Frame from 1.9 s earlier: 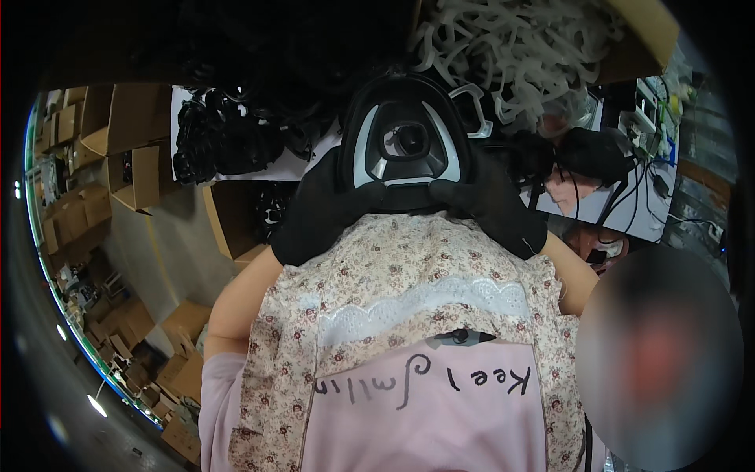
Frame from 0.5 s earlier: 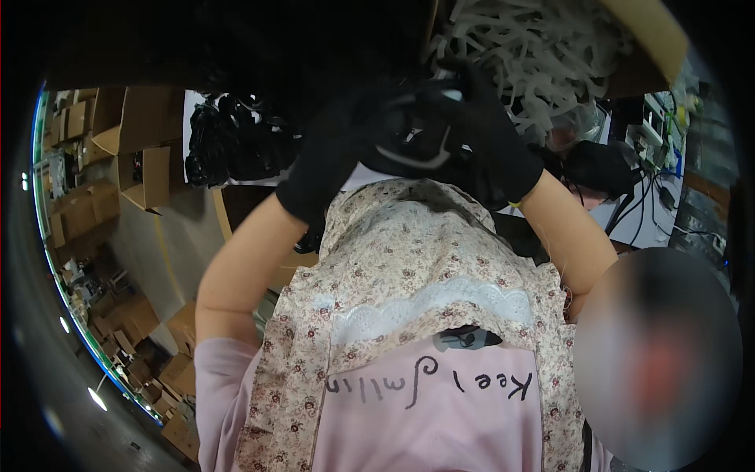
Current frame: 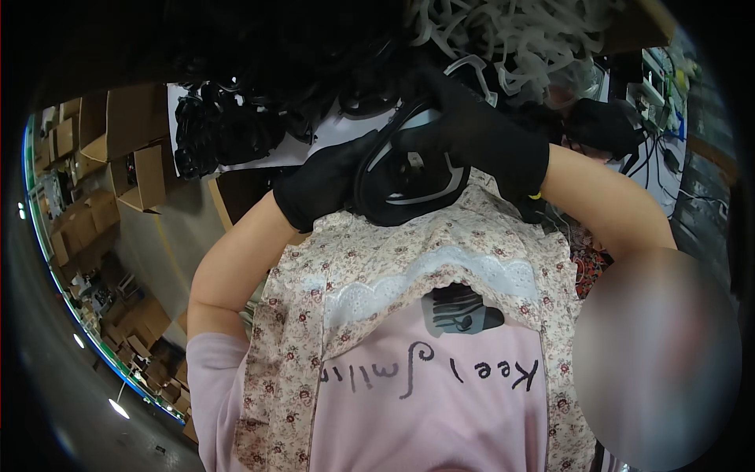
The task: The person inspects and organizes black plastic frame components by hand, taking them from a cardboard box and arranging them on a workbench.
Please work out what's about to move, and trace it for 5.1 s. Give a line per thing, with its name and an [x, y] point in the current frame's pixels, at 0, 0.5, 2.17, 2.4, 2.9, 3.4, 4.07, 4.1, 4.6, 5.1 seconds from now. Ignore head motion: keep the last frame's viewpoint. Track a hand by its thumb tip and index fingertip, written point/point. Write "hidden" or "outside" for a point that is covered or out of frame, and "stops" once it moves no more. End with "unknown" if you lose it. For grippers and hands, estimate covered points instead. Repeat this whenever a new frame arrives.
black plastic frame with white insert: [412, 165] [400, 129] hidden hidden hidden hidden hidden hidden hidden hidden
black plastic frame: hidden hidden [245, 147] [251, 131] [324, 123] [375, 101] [399, 87] [396, 88] [409, 129] [402, 112]
white U-shaped plastic insert: hidden hidden hidden hidden [538, 64] [539, 53] [472, 34] [457, 69] [417, 128] [458, 113]
left hand: [370, 139]/[404, 139] [365, 113]/[372, 85] [244, 176]/[236, 170] [242, 160]/[238, 148] [267, 134]/[275, 116] [339, 79]/[347, 68] [362, 68]/[372, 53] [365, 66]/[375, 51] [379, 79]/[402, 65] [360, 83]/[379, 72]
right hand: [400, 143]/[404, 99] [436, 85]/[415, 62] [478, 107]/[469, 97] [512, 94]/[516, 79] [524, 80]/[532, 64] [534, 50]/[543, 23] [519, 37]/outside [505, 46]/[480, 1] [443, 73]/[446, 35] [476, 100]/[461, 71]

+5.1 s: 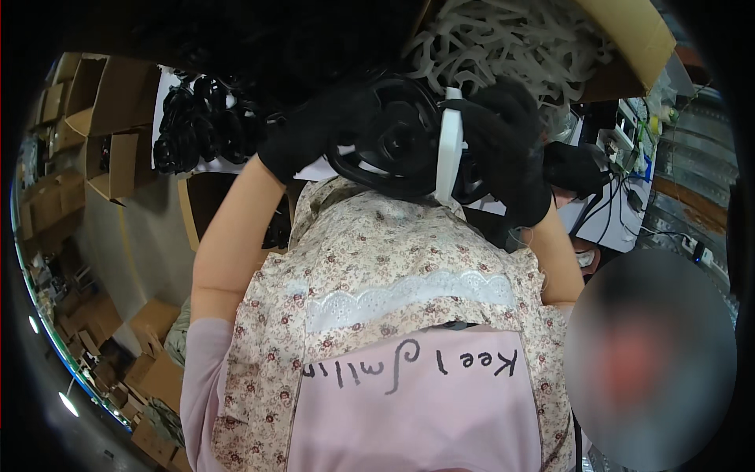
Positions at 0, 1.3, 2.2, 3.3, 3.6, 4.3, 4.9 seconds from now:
black plastic frame: [392, 138] [411, 167] [389, 122] [395, 129] [400, 158] [378, 124] [316, 174]
white U-shaped plastic insert: [449, 144] [411, 166] [399, 120] [396, 133] [405, 167] [381, 137] [320, 179]
left hand: [363, 103]/[379, 97] [388, 166]/[387, 139] [368, 114]/[366, 90] [368, 127]/[366, 99] [386, 147]/[392, 123] [351, 169]/[352, 121] [297, 207]/[298, 191]
right hand: [466, 134]/[459, 108] [433, 131]/[417, 117] [457, 111]/[476, 79] [428, 144]/[439, 107] [417, 139]/[404, 115] [428, 133]/[420, 119] [388, 146]/[387, 115]

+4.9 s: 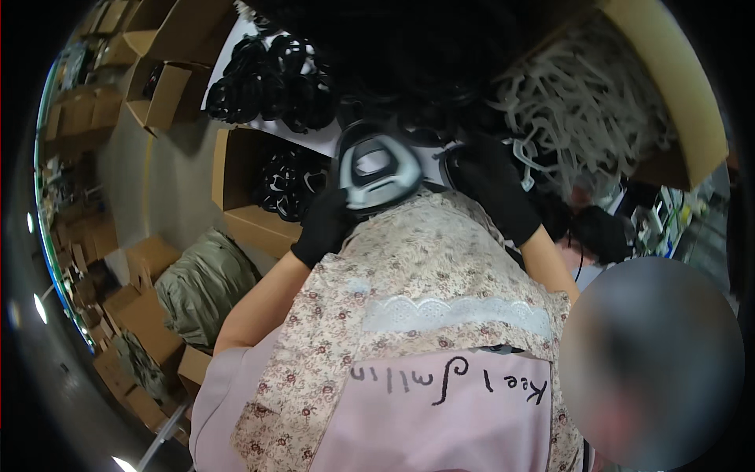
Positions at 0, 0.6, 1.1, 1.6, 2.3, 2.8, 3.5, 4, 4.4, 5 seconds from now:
black plastic frame: [360, 114] [360, 114] [347, 127] [353, 138] [398, 138] [371, 108] [481, 166] [498, 170] [494, 184] [495, 187]
white U-shaped plastic insert: hidden hidden [530, 148] [527, 145] [537, 135] [573, 134] [473, 160] [492, 168] [488, 175] [487, 176]
left hand: [351, 196]/[354, 180] [335, 154]/[346, 159] [341, 161]/[346, 151] [322, 155]/[318, 148] [362, 147]/[365, 125] [382, 119]/[363, 87] [444, 125]/[465, 107] [470, 144]/[478, 110] [465, 172]/[477, 148] [472, 168]/[480, 135]
right hand: [462, 167]/[467, 137] [494, 189]/[490, 168] [547, 161]/[566, 148] [546, 142]/[552, 134] [534, 159]/[547, 144] [584, 164]/[585, 156] [502, 165]/[506, 145] [521, 158]/[533, 118] [517, 159]/[519, 131] [510, 164]/[519, 134]

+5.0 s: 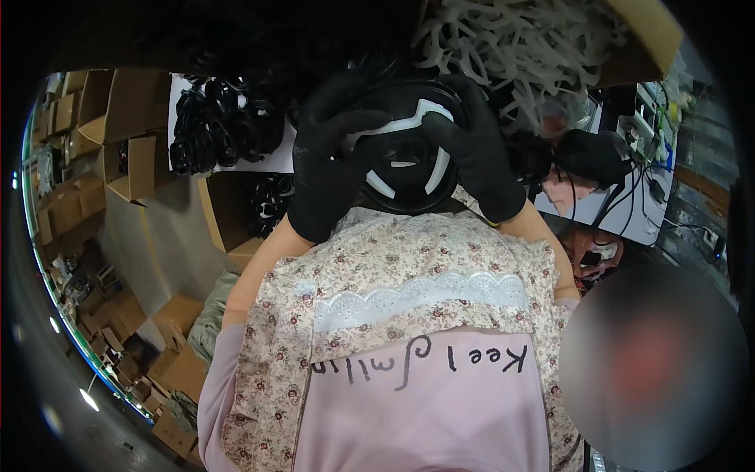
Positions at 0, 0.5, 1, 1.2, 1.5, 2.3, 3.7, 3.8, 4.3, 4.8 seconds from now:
black plastic frame: [403, 149] [403, 152] [405, 156] [408, 158] [413, 158] [412, 156] [413, 167] [412, 168] [416, 168] [416, 173]
white U-shaped plastic insert: [406, 140] [402, 146] [403, 149] [407, 150] [412, 150] [409, 148] [413, 154] [412, 155] [416, 158] [413, 166]
left hand: [386, 138]/[377, 103] [386, 138]/[368, 105] [386, 144]/[367, 117] [393, 147]/[371, 119] [397, 162]/[379, 121] [395, 139]/[381, 121] [403, 148]/[390, 127] [405, 147]/[388, 128] [412, 157]/[393, 127] [395, 174]/[390, 118]
right hand: [423, 119]/[430, 84] [429, 136]/[433, 87] [428, 145]/[423, 92] [434, 147]/[423, 94] [442, 148]/[424, 95] [441, 152]/[422, 92] [442, 174]/[429, 101] [441, 174]/[429, 100] [441, 132]/[434, 105] [441, 137]/[436, 110]

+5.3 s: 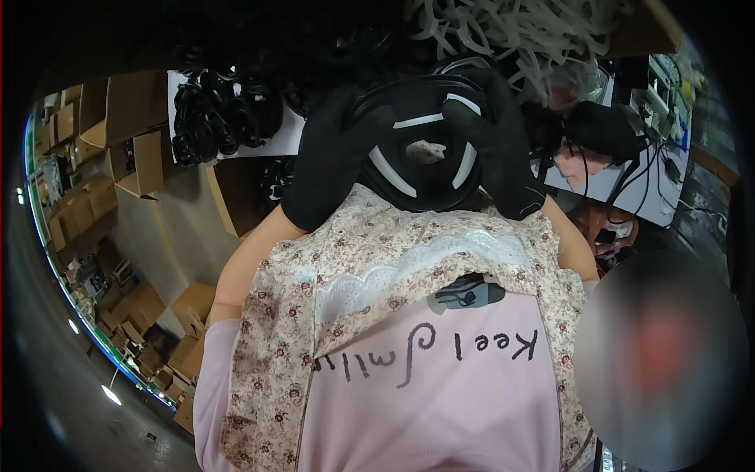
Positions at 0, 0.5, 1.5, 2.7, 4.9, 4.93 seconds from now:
black plastic frame: [422, 144] [403, 79] [411, 98] [381, 80] [399, 96] [399, 97]
white U-shaped plastic insert: [422, 138] [404, 77] [415, 106] [383, 89] [412, 102] [412, 103]
left hand: [390, 118]/[387, 98] [358, 71]/[362, 51] [376, 96]/[369, 60] [362, 108]/[357, 64] [341, 127]/[345, 85] [344, 131]/[347, 88]
right hand: [450, 102]/[454, 79] [478, 65]/[484, 33] [446, 75]/[433, 55] [417, 114]/[414, 68] [464, 82]/[443, 67] [461, 87]/[445, 71]

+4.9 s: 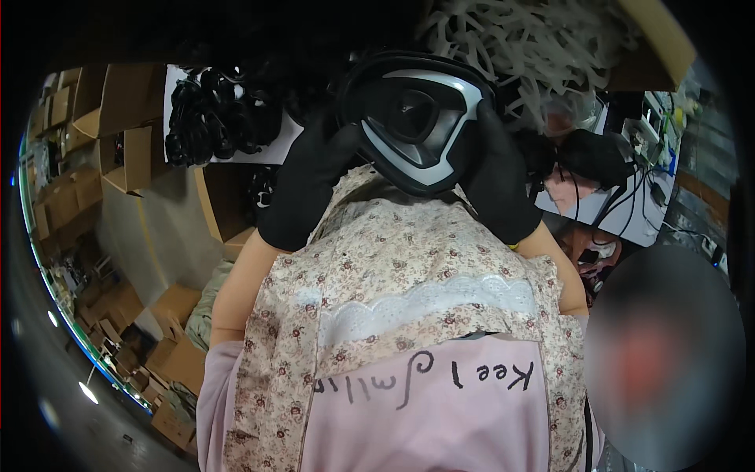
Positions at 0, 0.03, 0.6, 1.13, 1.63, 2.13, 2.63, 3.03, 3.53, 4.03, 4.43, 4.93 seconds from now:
black plastic frame: [413, 122] [412, 122] [380, 151] [403, 128] [399, 191] [399, 119] [370, 162] [368, 156] [374, 127] [374, 158] [367, 161] [375, 145]
white U-shaped plastic insert: [425, 129] [424, 129] [387, 161] [409, 136] [407, 195] [411, 126] [374, 176] [373, 172] [376, 143] [376, 142] [367, 157] [385, 158]
left hand: [355, 148]/[362, 105] [358, 152]/[364, 109] [352, 126]/[361, 87] [375, 123]/[361, 77] [373, 179]/[391, 141] [336, 114]/[374, 96] [341, 164]/[334, 78] [342, 140]/[346, 73] [358, 110]/[358, 69] [361, 189]/[356, 170] [366, 232]/[367, 253] [351, 130]/[349, 87]
right hand: [475, 113]/[455, 95] [471, 117]/[455, 98] [417, 119]/[402, 91] [425, 92]/[429, 65] [392, 170]/[400, 136] [451, 86]/[434, 71] [434, 151]/[412, 140] [431, 151]/[411, 130] [415, 125]/[414, 89] [417, 176]/[427, 135] [423, 164]/[429, 138] [419, 125]/[420, 91]

